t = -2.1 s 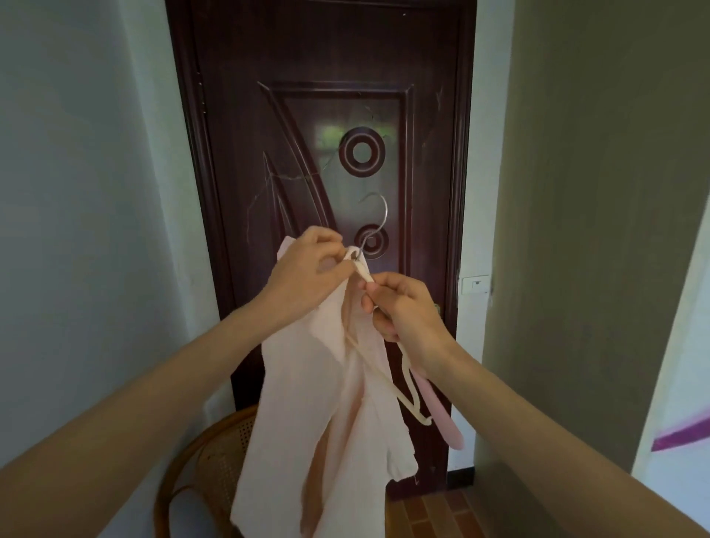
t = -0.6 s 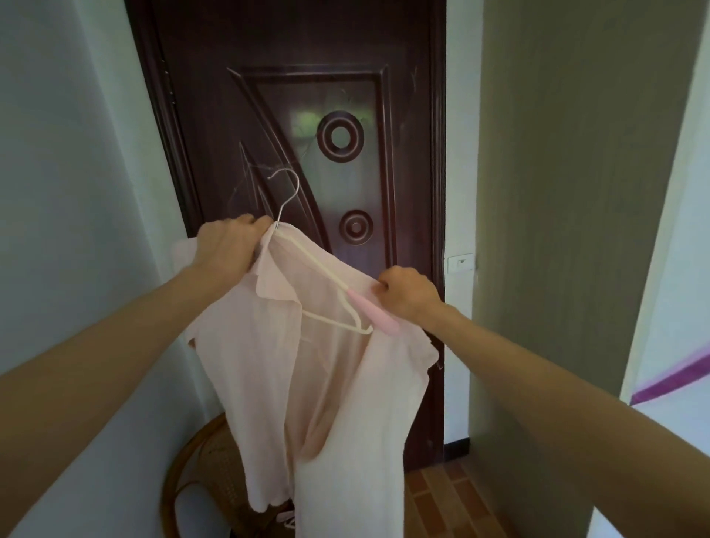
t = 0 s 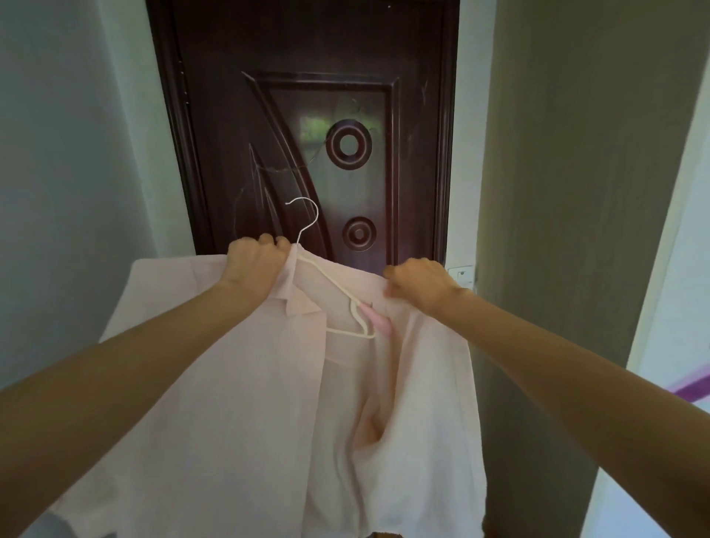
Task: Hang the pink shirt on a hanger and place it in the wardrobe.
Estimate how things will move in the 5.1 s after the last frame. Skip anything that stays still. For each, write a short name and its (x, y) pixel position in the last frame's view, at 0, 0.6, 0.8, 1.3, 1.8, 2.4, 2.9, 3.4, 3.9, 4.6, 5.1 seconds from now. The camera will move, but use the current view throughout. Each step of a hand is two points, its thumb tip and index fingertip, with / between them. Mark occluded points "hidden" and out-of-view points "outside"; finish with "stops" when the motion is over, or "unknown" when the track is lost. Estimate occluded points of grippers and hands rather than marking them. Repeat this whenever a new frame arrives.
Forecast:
pale pink button-up shirt: (294, 405) (336, 402) (357, 399) (348, 405) (359, 418) (376, 403) (369, 397) (391, 393) (397, 404) (384, 410) (370, 405)
white and pink hanger with metal hook: (308, 291) (338, 277) (331, 280) (335, 285) (351, 309) (381, 286) (391, 291) (399, 267) (398, 282) (403, 288) (370, 286)
left hand: (268, 250)/(279, 229) (305, 266)/(310, 261) (297, 267)/(303, 261) (297, 276)/(296, 259) (283, 293)/(295, 294) (323, 285)/(322, 281) (324, 282)/(322, 291) (297, 281)/(290, 252) (283, 284)/(286, 285) (270, 315)/(263, 315) (304, 279)/(305, 281)
right hand: (391, 282)/(395, 275) (359, 254)/(364, 260) (343, 275)/(348, 281) (371, 283)/(399, 289) (397, 293)/(415, 307) (423, 271)/(426, 278) (428, 277)/(430, 288) (442, 258)/(442, 261) (443, 269)/(442, 268) (445, 277)/(443, 277) (417, 275)/(416, 272)

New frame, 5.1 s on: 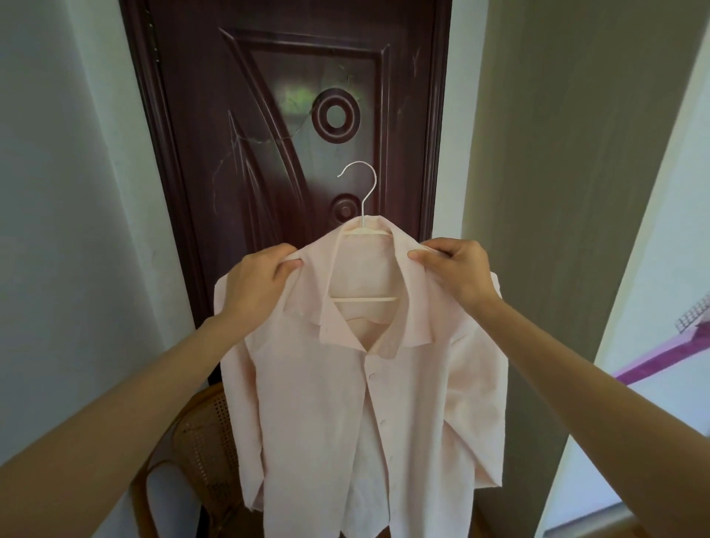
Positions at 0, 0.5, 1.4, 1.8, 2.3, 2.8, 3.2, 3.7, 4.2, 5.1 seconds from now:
pale pink button-up shirt: (364, 383) (334, 388) (337, 392) (335, 392) (327, 390) (336, 383) (333, 385) (330, 390) (338, 394) (396, 390)
white and pink hanger with metal hook: (364, 263) (331, 270) (327, 274) (333, 277) (315, 275) (307, 265) (315, 276) (326, 281) (336, 282) (404, 273)
left hand: (295, 255)/(296, 257) (261, 261)/(265, 260) (257, 270)/(263, 267) (257, 275)/(262, 266) (240, 278)/(245, 269) (239, 277)/(243, 268) (238, 279)/(244, 267) (249, 278)/(250, 270) (254, 280)/(260, 269) (319, 269)/(316, 278)
right hand: (412, 252)/(412, 248) (429, 270)/(422, 260) (433, 277)/(420, 255) (436, 248)/(427, 254) (432, 241)/(425, 256) (455, 259)/(450, 239) (445, 262)/(454, 276) (404, 270)/(399, 268) (400, 254)/(400, 259) (476, 260)/(472, 269)

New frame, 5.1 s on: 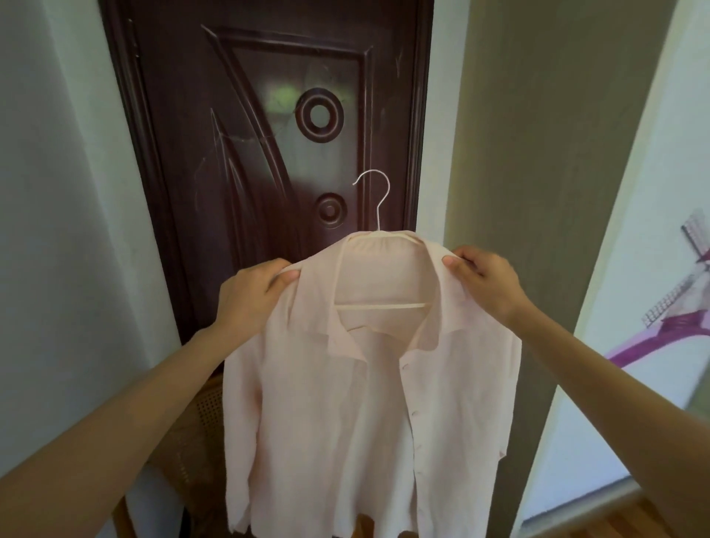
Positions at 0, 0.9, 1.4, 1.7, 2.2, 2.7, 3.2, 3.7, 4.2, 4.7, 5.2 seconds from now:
pale pink button-up shirt: (372, 383) (617, 411) (688, 385) outside outside outside outside outside outside outside outside
white and pink hanger with metal hook: (379, 270) (650, 277) outside outside outside outside outside outside outside outside outside
left hand: (295, 265)/(294, 275) (539, 255)/(524, 266) (629, 258)/(619, 265) (697, 270)/(687, 276) outside outside outside outside outside outside outside
right hand: (448, 257)/(446, 266) outside outside outside outside outside outside outside outside outside outside

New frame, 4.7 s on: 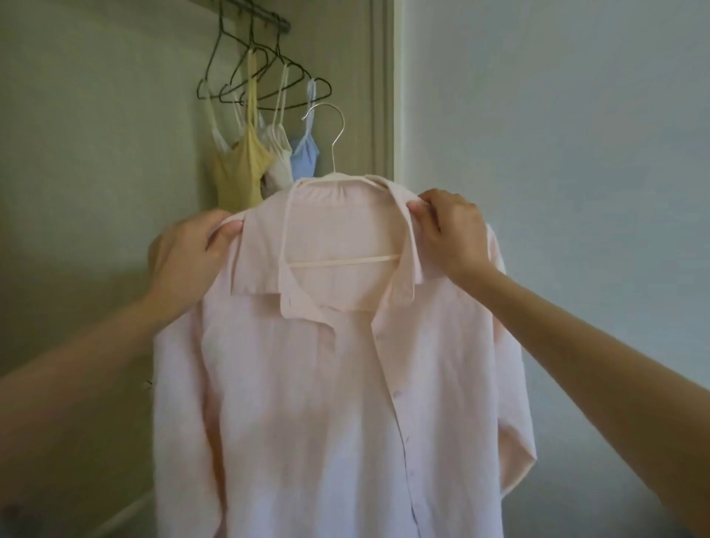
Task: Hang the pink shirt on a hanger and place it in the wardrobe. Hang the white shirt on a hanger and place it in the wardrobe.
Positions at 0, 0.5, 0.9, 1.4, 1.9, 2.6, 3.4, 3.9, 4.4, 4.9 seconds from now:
pale pink button-up shirt: (338, 366) (275, 283) (241, 230) (223, 192) (215, 182) (131, 130) (2, 120) outside outside (94, 222)
white and pink hanger with metal hook: (339, 220) (271, 163) (230, 112) (214, 89) (208, 50) outside outside outside outside outside
left hand: (236, 221)/(223, 240) (183, 148)/(169, 167) (141, 90)/(137, 113) (121, 79)/(123, 93) outside outside/(157, 19) outside unknown
right hand: (418, 198)/(421, 207) (333, 151)/(340, 163) (286, 109)/(307, 130) (292, 112)/(286, 112) (251, 63)/(243, 49) outside outside unknown

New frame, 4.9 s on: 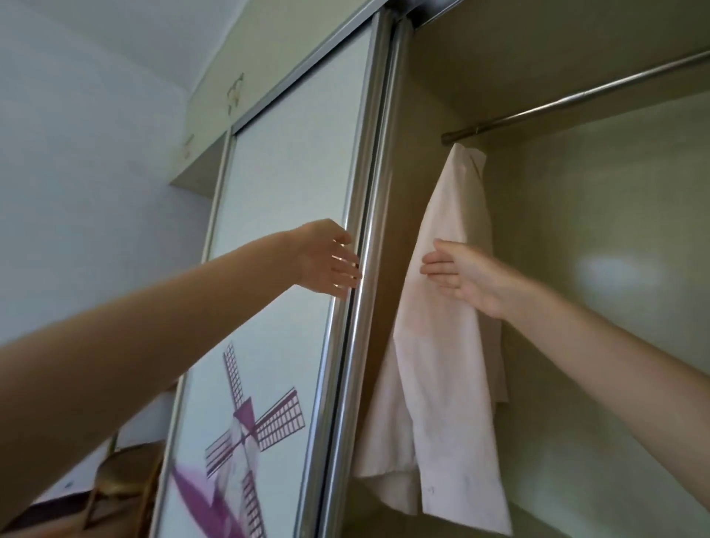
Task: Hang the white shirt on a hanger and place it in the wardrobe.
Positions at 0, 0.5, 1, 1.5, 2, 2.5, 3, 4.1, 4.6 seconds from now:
left hand: (346, 245)/(355, 264) (91, 359)/(127, 379) outside outside outside outside outside outside/(1, 347) outside
right hand: (431, 244)/(419, 261) (276, 343)/(246, 371) (78, 397)/(33, 431) (56, 435)/(15, 466) (93, 400)/(64, 418) (85, 386)/(62, 401) (63, 356)/(41, 366) (53, 340)/(41, 347) outside

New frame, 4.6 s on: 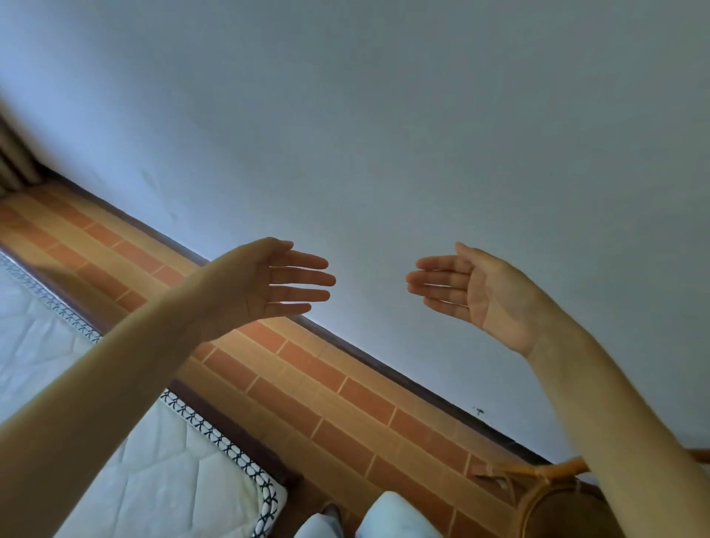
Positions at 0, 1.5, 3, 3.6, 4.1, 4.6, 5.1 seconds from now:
left hand: (289, 248)/(326, 270) outside outside outside outside outside outside
right hand: (453, 249)/(417, 268) (25, 66)/(17, 92) outside outside outside outside outside

